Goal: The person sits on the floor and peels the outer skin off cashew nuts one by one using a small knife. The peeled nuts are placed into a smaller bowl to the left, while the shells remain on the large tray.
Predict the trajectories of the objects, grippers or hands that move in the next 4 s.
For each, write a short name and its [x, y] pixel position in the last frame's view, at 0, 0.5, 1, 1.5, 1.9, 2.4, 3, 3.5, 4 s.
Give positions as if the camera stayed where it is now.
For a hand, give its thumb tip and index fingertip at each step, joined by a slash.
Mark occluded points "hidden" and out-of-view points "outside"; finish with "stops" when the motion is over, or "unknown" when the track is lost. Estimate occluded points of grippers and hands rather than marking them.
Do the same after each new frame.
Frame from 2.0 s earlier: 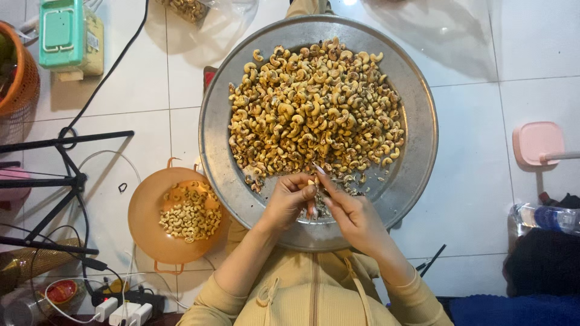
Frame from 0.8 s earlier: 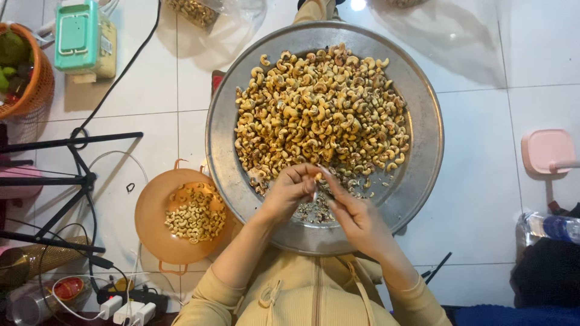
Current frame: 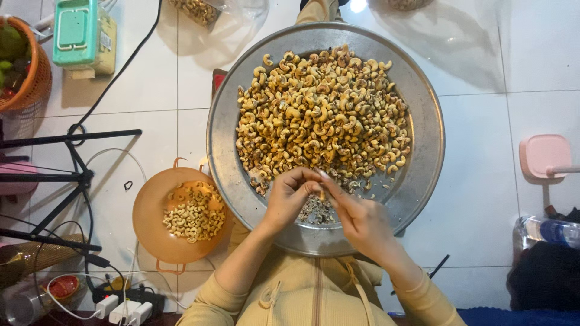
small knife: [324, 178] [345, 173] [335, 179] [319, 181] [314, 177] [317, 178] [314, 173] stops
left hand: [328, 183]/[328, 179] [310, 198]/[310, 183] [311, 185]/[315, 179] [305, 180]/[312, 173] [309, 186]/[317, 178] [309, 188]/[316, 178] [312, 188]/[316, 176] [318, 188]/[312, 177] [304, 178]/[314, 180]
right hand: [340, 202]/[325, 179] [351, 198]/[346, 175] [344, 201]/[335, 179] [332, 209]/[321, 183] [323, 207]/[309, 180] [326, 203]/[312, 180] [326, 201]/[315, 171] [330, 199]/[315, 181] [329, 199]/[315, 169]

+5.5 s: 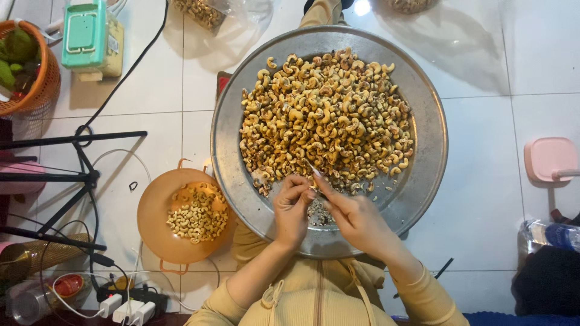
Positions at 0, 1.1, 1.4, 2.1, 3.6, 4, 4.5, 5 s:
small knife: [316, 175] [341, 169] [332, 176] [320, 169] stops
left hand: [317, 190]/[318, 190] [290, 129]/[292, 139] [294, 121]/[292, 113] [313, 183]/[318, 170] [314, 181]/[322, 176] [318, 182]/[325, 181] [315, 179]/[324, 179] [310, 175]/[321, 165]
right hand: [329, 204]/[315, 180] [347, 199]/[340, 173] [343, 202]/[333, 177] [333, 200]/[320, 170] [334, 198]/[320, 169] stops

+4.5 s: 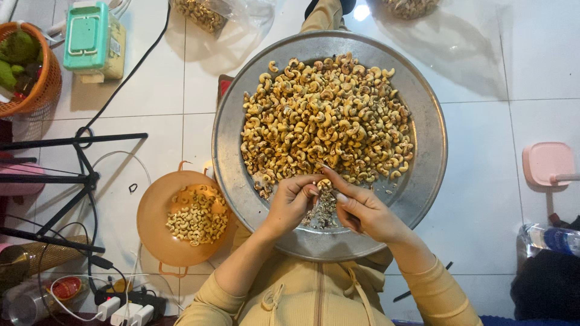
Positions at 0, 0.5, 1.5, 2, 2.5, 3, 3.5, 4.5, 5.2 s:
small knife: [325, 170] [325, 170] [322, 172] [321, 174] [321, 175] [323, 182] [344, 173] [323, 196] [324, 198]
cashew nut: [324, 183] [318, 174] [315, 178] [315, 182] [314, 181] [321, 190] [297, 180] hidden hidden
left hand: [317, 182]/[325, 181] [311, 177]/[323, 168] [315, 186]/[315, 168] [320, 183]/[321, 174] [321, 185]/[322, 177] [323, 189]/[321, 184] [309, 184]/[311, 187] [250, 152]/[260, 163] [289, 154]/[293, 159]
right hand: [339, 197]/[324, 168] [335, 199]/[325, 169] [335, 200]/[322, 172] [334, 203]/[322, 174] [332, 199]/[319, 180] [340, 207]/[324, 185] [356, 199]/[345, 176] [332, 212]/[321, 192] [331, 213]/[319, 193]

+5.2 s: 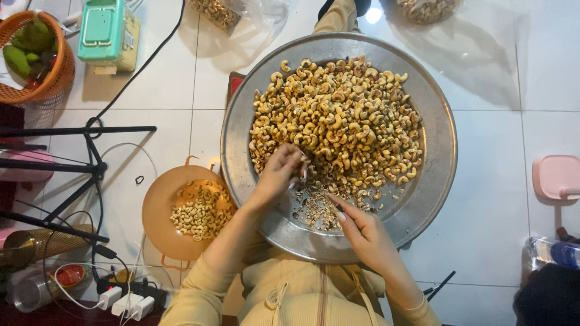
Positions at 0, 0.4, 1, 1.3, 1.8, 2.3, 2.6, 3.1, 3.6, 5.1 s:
small knife: [333, 200] [335, 175] [327, 174] [325, 172] [326, 171] [323, 170] [319, 172] [336, 180] [337, 181] [329, 172]
left hand: [299, 154]/[303, 159] [311, 166]/[322, 172] [324, 190]/[323, 178] [322, 189]/[322, 180] [315, 183]/[321, 177] [314, 177]/[320, 191] [313, 181]/[325, 178] [299, 142]/[296, 140] [301, 152]/[301, 147] [330, 185]/[328, 184]
right hand: [340, 215]/[328, 195] [347, 208]/[339, 178] [339, 205]/[325, 177] [338, 202]/[326, 174] [336, 194]/[325, 172] [336, 201]/[325, 172] [335, 194]/[318, 170] [346, 205]/[334, 179] [342, 208]/[333, 181] [340, 201]/[329, 171]

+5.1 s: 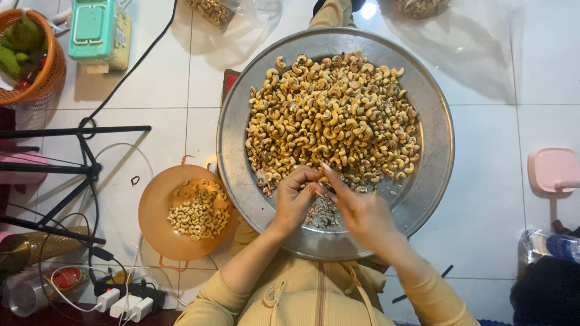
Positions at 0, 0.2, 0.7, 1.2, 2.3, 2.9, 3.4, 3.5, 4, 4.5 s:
left hand: [327, 182]/[325, 181] [325, 180]/[328, 178] [321, 177]/[323, 179] [314, 178]/[324, 178] [323, 182]/[319, 183] [322, 180]/[327, 173] [316, 174]/[330, 173] stops

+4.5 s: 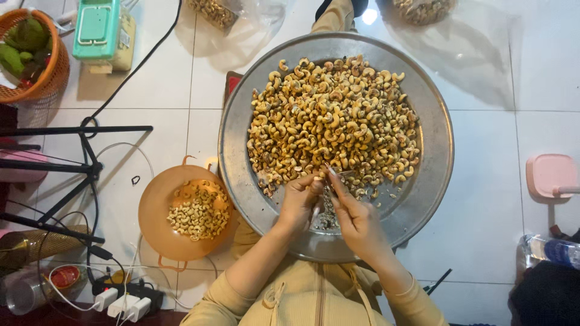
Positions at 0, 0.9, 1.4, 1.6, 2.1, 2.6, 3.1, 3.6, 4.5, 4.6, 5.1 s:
small knife: [331, 174] [327, 173] [327, 173] [328, 175] [329, 174] [328, 172] [325, 175] [337, 178] [330, 189] [330, 188] [340, 173]
left hand: [317, 179]/[325, 173] [324, 186]/[326, 178] [328, 186]/[330, 187] [327, 187]/[328, 188] [331, 183]/[333, 183] [323, 182]/[327, 183] [326, 187]/[325, 186] [193, 180]/[203, 188] [290, 142]/[287, 139] [287, 151]/[289, 138] [292, 161]/[305, 151]
right hand: [338, 204]/[332, 178] [335, 201]/[326, 173] [341, 205]/[329, 175] [342, 206]/[328, 178] [345, 198]/[331, 175] [342, 202]/[329, 174] [339, 208]/[326, 181] [351, 205]/[339, 181] [342, 212]/[330, 186] [343, 210]/[330, 186] [345, 206]/[343, 175]

